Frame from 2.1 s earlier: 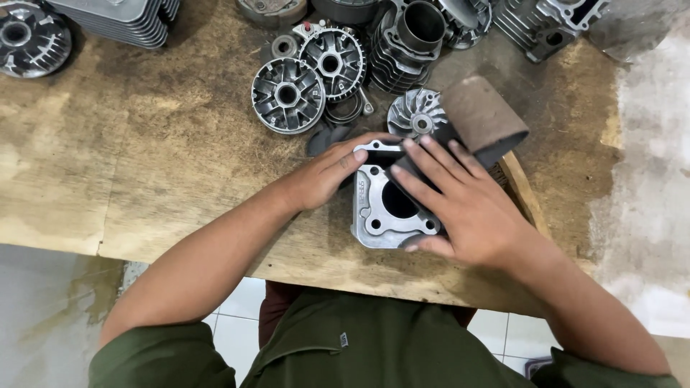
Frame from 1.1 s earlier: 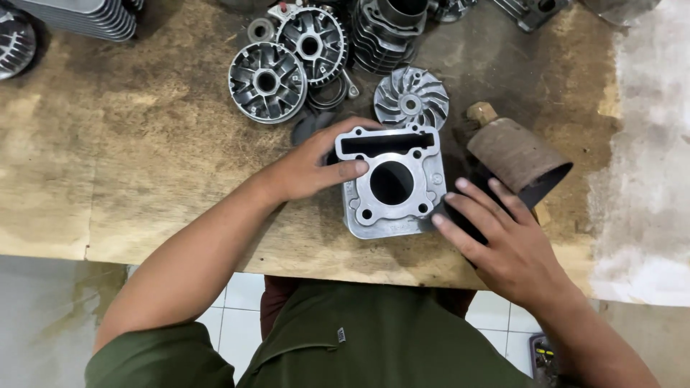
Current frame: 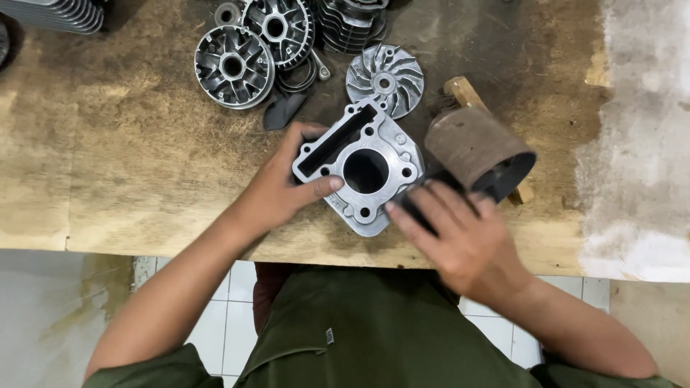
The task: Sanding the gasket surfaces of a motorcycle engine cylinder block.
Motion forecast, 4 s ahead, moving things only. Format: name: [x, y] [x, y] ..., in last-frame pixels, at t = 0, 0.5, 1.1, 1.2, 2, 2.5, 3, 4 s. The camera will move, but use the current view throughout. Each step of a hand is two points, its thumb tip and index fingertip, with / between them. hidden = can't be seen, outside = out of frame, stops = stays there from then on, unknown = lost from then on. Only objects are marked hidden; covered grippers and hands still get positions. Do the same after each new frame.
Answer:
silver finned engine cylinder block: [361, 168] [364, 169] [365, 170] [367, 168] [373, 170] [375, 169] [375, 170] [380, 173]
curled brown and black sandpaper strip: [474, 162] [456, 176] [459, 190] [475, 173] [478, 178] [490, 166] [491, 194] [521, 208]
left hand: [344, 184]/[328, 133] [346, 231]/[332, 124] [351, 233]/[329, 125] [352, 232]/[330, 121] [348, 226]/[339, 139] [349, 225]/[337, 140] [353, 221]/[334, 142] [352, 223]/[338, 150]
right hand: [413, 223]/[393, 200] [404, 242]/[386, 231] [404, 254]/[391, 237] [413, 229]/[402, 218] [414, 236]/[403, 227] [434, 230]/[415, 216] [419, 254]/[399, 222] [458, 252]/[435, 212]

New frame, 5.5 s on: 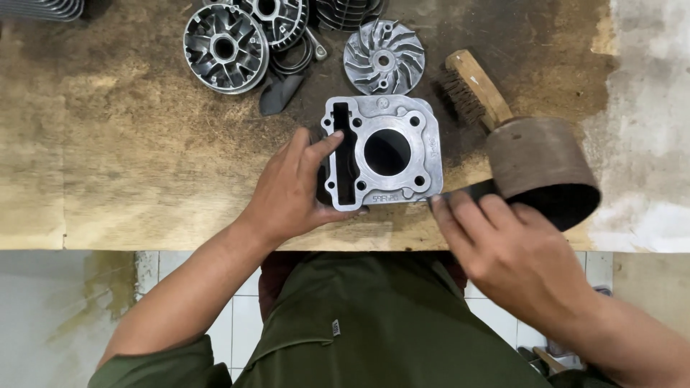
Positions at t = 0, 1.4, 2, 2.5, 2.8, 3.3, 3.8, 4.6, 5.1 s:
silver finned engine cylinder block: [382, 152] [388, 152] [387, 151] [387, 154] [388, 146] [411, 129] [423, 123] [408, 123] [408, 117]
curled brown and black sandpaper strip: [536, 176] [491, 179] [478, 167] [517, 159] [547, 108] [554, 40] [584, 30] [557, 57] [502, 83]
left hand: [353, 207]/[338, 135] [361, 220]/[340, 137] [362, 216]/[342, 135] [363, 216]/[343, 137] [376, 211]/[355, 130] [391, 144]/[371, 109] [412, 107]/[374, 116] [376, 149]/[361, 136] [385, 148]/[368, 142]
right hand: [472, 221]/[440, 194] [407, 225]/[398, 191] [395, 219]/[386, 191] [452, 221]/[438, 198] [508, 169]/[491, 154] [514, 89]/[516, 46] [519, 90]/[519, 66] [484, 117]/[458, 102] [416, 186]/[398, 149]

